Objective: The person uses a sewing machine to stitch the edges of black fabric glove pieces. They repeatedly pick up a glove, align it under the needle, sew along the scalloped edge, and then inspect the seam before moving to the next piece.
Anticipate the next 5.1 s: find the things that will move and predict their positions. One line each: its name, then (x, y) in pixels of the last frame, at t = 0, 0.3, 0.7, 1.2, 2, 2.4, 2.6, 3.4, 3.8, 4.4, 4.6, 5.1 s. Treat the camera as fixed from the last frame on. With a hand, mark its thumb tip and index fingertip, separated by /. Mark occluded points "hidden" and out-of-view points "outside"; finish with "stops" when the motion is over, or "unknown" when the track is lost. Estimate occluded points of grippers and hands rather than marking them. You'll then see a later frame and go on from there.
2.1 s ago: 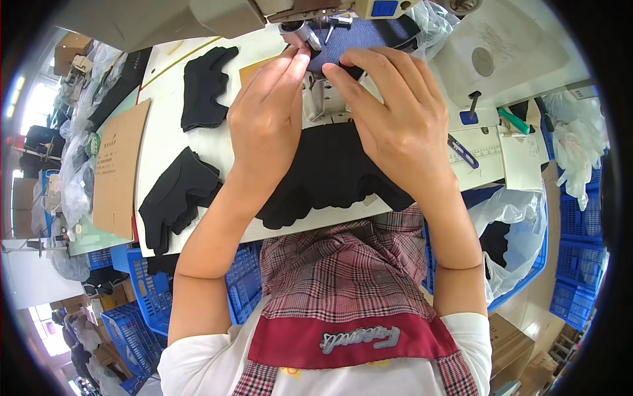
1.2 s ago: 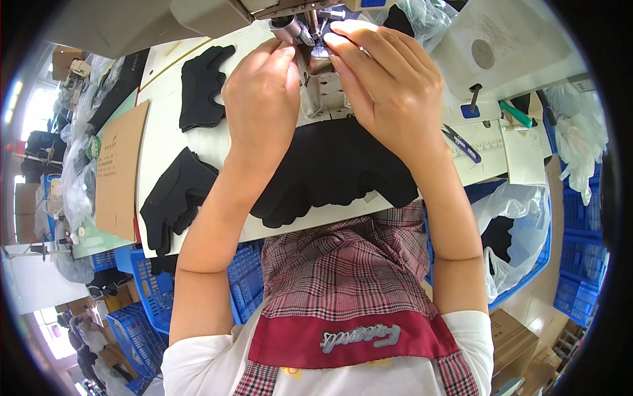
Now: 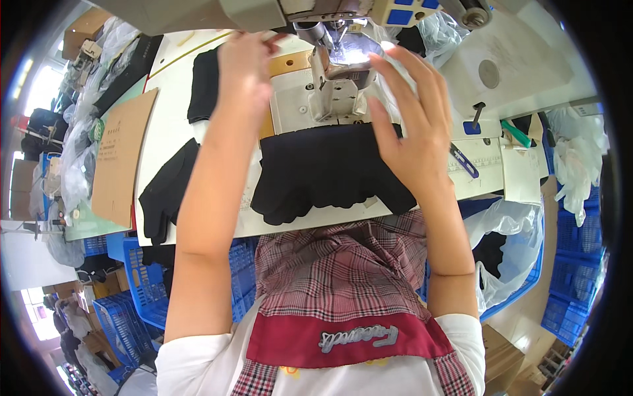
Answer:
black scalloped fabric piece: (280, 33) (215, 75) stops
black scalloped fabric piece: (328, 166) (328, 166) (336, 162) (329, 125) (312, 114) (309, 123) (315, 121) (329, 125) (346, 122) (343, 86) (337, 78) (345, 56)
left hand: (263, 24)/(265, 22) (201, 64)/(199, 64) (287, 99)/(280, 86) (323, 66)/(321, 83) (318, 59)/(321, 67) (312, 79)/(314, 72) (310, 75)/(312, 76) (312, 67)/(319, 68) (287, 119)/(317, 87) (293, 90)/(320, 63) (293, 81)/(315, 54) (300, 75)/(314, 53)
right hand: (376, 97)/(378, 67) (377, 154)/(394, 122) (375, 133)/(381, 111) (387, 129)/(361, 81) (365, 100)/(352, 66) (364, 105)/(350, 71) (364, 101)/(350, 66) (367, 114)/(348, 83) (379, 96)/(358, 69) (385, 125)/(355, 81) (379, 106)/(347, 65) (368, 97)/(345, 66)

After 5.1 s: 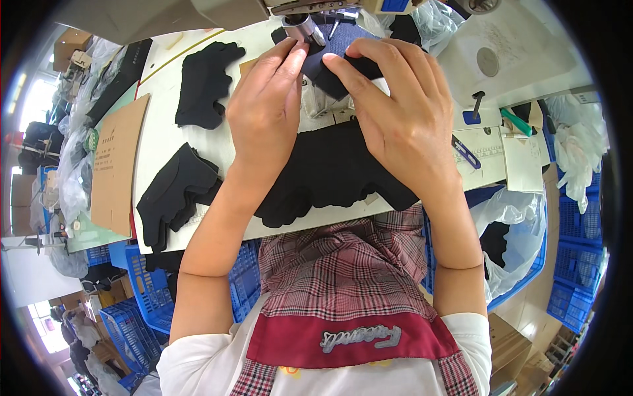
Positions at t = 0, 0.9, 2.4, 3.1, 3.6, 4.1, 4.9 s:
black scalloped fabric piece: (338, 49) (331, 39) (216, 53) (207, 72) (198, 77) (194, 87) (194, 87)
left hand: (293, 72)/(306, 48) (299, 60)/(296, 53) (210, 9)/(215, 8) (221, 92)/(182, 64) (201, 89)/(168, 70) (166, 193)/(157, 163) (140, 227)/(128, 188)
right hand: (365, 91)/(339, 60) (354, 72)/(353, 46) (390, 120)/(391, 90) (337, 190)/(346, 116) (336, 190)/(326, 111) (327, 205)/(336, 124) (375, 201)/(395, 138)

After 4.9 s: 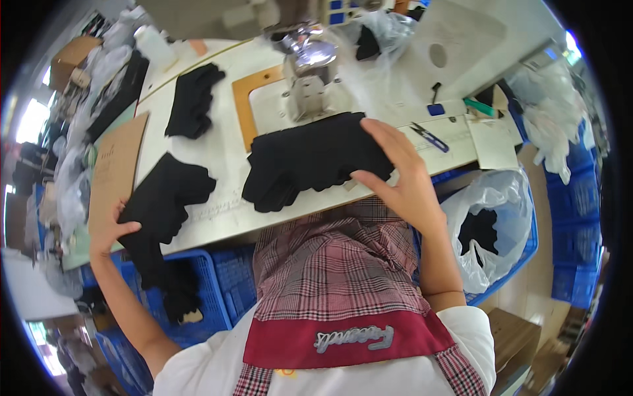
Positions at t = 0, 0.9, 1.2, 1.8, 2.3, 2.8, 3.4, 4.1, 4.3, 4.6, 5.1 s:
stack of black fabric pieces: (163, 203) (313, 146) (302, 164) stops
black scalloped fabric piece: hidden (314, 143) (317, 137) (299, 122) (296, 118) (289, 114) (285, 116) (299, 117) (310, 119) (317, 113) (313, 90)
left hand: (138, 232)/(127, 198) (278, 147)/(270, 115) (280, 140)/(271, 100) (292, 79)/(293, 91) (291, 70)/(289, 80) (288, 66)/(288, 76) (283, 81)/(287, 81) (286, 70)/(293, 74) (283, 82)/(288, 82) (265, 112)/(277, 84) (273, 107)/(290, 78)
right hand: (352, 179)/(361, 124) (356, 125)/(365, 95) (360, 117)/(372, 102) (359, 119)/(322, 82) (335, 95)/(317, 65) (331, 96)/(311, 67) (327, 94)/(313, 68) (330, 107)/(311, 78) (332, 106)/(314, 79) (336, 95)/(314, 71) (353, 124)/(334, 91)

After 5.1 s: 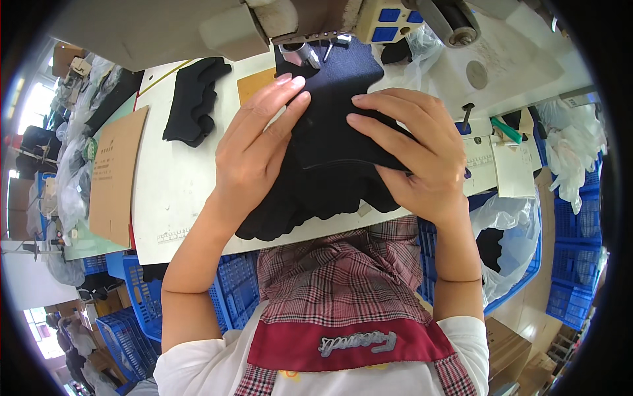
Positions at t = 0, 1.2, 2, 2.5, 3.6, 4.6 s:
black scalloped fabric piece: (334, 111) (350, 60) (338, 55) (325, 60) (262, 192) (398, 219)
left hand: (285, 125)/(306, 94) (292, 100)/(303, 71) (298, 85)/(295, 76) (285, 72)/(284, 60) (244, 218)/(218, 230) (406, 230)/(398, 232)
right hand: (378, 156)/(361, 120) (356, 116)/(340, 88) (352, 96)/(346, 70) (360, 92)/(339, 66) (400, 265)/(409, 246) (423, 228)/(425, 224)

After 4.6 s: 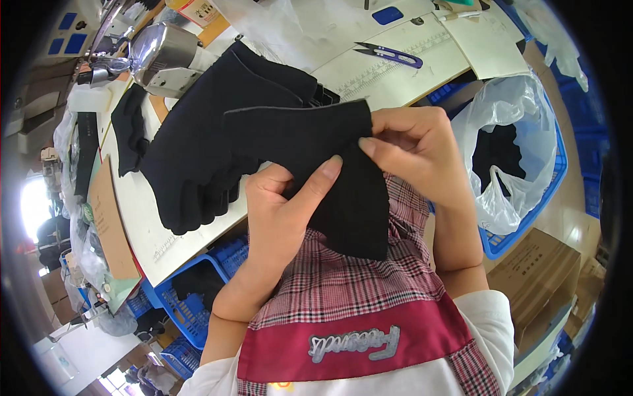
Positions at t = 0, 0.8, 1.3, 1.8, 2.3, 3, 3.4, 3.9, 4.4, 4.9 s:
black scalloped fabric piece: (321, 153) (321, 158) (170, 211) (179, 249) (180, 262) (180, 262) (179, 263) (177, 263) stops
left hand: (335, 163)/(333, 168) (343, 174)/(337, 172) (237, 308)/(228, 290) (185, 242)/(191, 241) (190, 249)/(191, 239) (187, 247)/(187, 241) (187, 248)/(186, 241) (184, 248)/(182, 242) stops
right hand: (362, 152)/(369, 146) (385, 147)/(370, 128) (186, 201)/(190, 199) (188, 225)/(169, 223) (196, 239)/(187, 234) (199, 236)/(190, 233) (201, 236)/(192, 232) (201, 238)/(192, 234) (198, 239)/(189, 235) (195, 240)/(190, 236)

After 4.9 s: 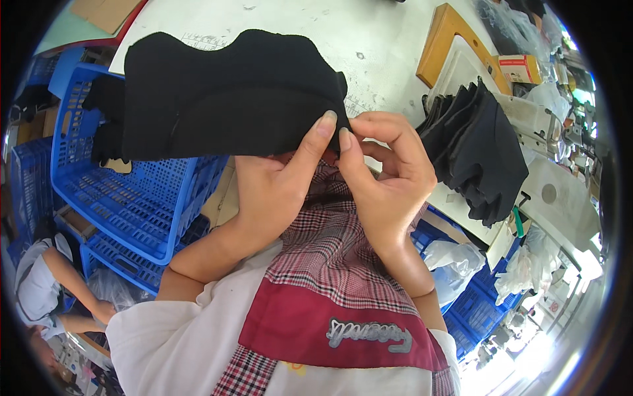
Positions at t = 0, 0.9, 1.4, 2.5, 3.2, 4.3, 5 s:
black scalloped fabric piece: (237, 97) (222, 96) (247, 86) (344, 88) (348, 89) (350, 87) (342, 86)
left hand: (327, 118)/(328, 106) (313, 100)/(320, 98) (275, 140)/(271, 124) (306, 147)/(318, 139) (303, 146)/(316, 136) (303, 145)/(310, 132) (312, 139)/(316, 131)
right hand: (350, 132)/(352, 122) (361, 119)/(342, 98) (328, 133)/(354, 86) (330, 113)/(340, 134) (336, 108)/(344, 133) (339, 109)/(344, 132) (333, 110)/(336, 126)

